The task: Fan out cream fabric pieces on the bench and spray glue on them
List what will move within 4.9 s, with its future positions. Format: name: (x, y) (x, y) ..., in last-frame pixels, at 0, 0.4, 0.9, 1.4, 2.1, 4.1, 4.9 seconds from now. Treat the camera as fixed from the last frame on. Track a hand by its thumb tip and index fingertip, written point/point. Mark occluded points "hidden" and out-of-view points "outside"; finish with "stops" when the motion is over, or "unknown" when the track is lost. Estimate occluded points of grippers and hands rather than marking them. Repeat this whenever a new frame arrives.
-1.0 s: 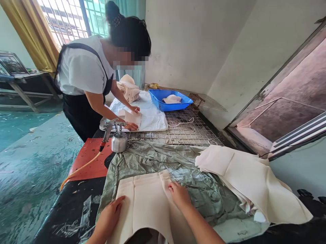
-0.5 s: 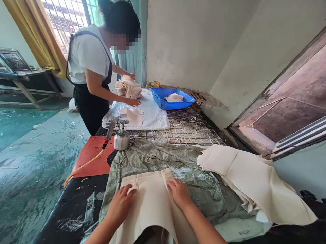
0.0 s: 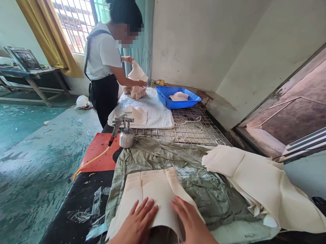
cream fabric piece: (156, 202) (159, 200) (160, 204) (158, 205) (157, 201) (179, 176) (179, 176)
cream fabric piece: (259, 179) (259, 179) (259, 179) (259, 179) (259, 179) (272, 170) outside
left hand: (145, 233)/(159, 208) (146, 210)/(158, 203) (144, 227)/(155, 210) (139, 200)/(136, 188) (128, 193)/(128, 186) (182, 169)/(180, 163) (267, 197)/(261, 194)
right hand: (173, 236)/(170, 201) (183, 222)/(168, 208) (164, 232)/(160, 209) (174, 189)/(176, 181) (175, 184)/(178, 185) (271, 160)/(261, 153) outside

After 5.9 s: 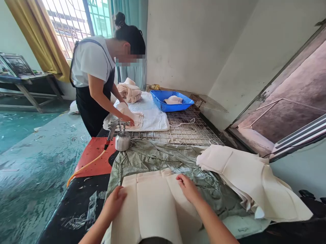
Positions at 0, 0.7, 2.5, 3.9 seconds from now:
cream fabric piece: (154, 207) (156, 210) (171, 188) hidden
cream fabric piece: (247, 175) (247, 175) (253, 168) (158, 219)
left hand: (125, 193)/(126, 191) (128, 201)/(128, 191) (187, 179)/(183, 167) (127, 206)/(129, 200)
right hand: (180, 181)/(175, 181) (180, 190)/(176, 192) (266, 164)/(255, 164) (179, 193)/(174, 186)

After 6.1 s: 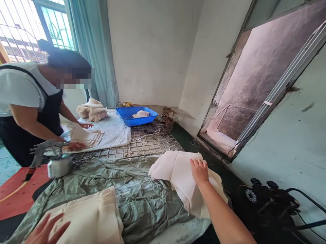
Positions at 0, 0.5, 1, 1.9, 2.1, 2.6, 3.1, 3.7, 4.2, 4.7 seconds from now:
cream fabric piece: (184, 176) (189, 179) outside outside outside outside outside outside outside outside
right hand: (193, 164)/(190, 160) (185, 191)/(180, 194) outside (110, 237)/(107, 234) (111, 233)/(108, 234) (109, 238)/(105, 240) (107, 224)/(104, 220) (103, 221)/(102, 222) (104, 220)/(102, 216) outside

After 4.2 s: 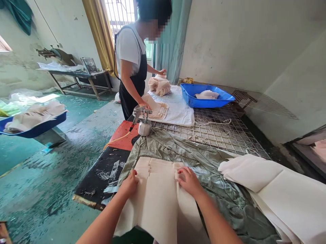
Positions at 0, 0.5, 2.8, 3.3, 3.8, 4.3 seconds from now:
cream fabric piece: (160, 202) (157, 204) (159, 194) stops
metal glue spray gun: (144, 123) (144, 123) hidden hidden (190, 216) (178, 186)
left hand: (134, 181)/(137, 176) (138, 182)/(143, 181) unknown
right hand: (179, 179)/(177, 174) (159, 202)/(157, 187) unknown

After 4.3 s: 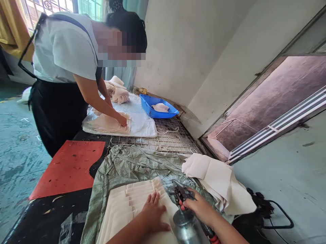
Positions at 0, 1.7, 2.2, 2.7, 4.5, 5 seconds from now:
metal glue spray gun: (184, 213) (147, 217) (175, 215) hidden hidden (160, 224)
left hand: (171, 232)/(166, 208) outside/(156, 235) outside/(156, 226) outside/(155, 230) outside/(175, 236) outside/(174, 237)
right hand: (185, 203)/(181, 200) (138, 206)/(127, 199) (167, 201)/(157, 191) unknown

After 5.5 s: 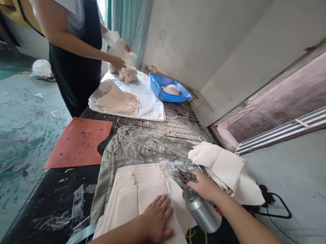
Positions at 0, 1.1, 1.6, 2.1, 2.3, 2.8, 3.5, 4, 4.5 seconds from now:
metal glue spray gun: hidden (194, 189) (186, 183) (192, 184) (202, 195) (203, 212) (205, 211) (190, 212) (170, 219)
left hand: (176, 234)/(174, 208) (166, 180)/(168, 175) (166, 182)/(167, 175) (171, 193)/(171, 183) (181, 237)/(179, 211) outside/(178, 215) outside/(178, 216) outside/(177, 225) outside/(169, 243)

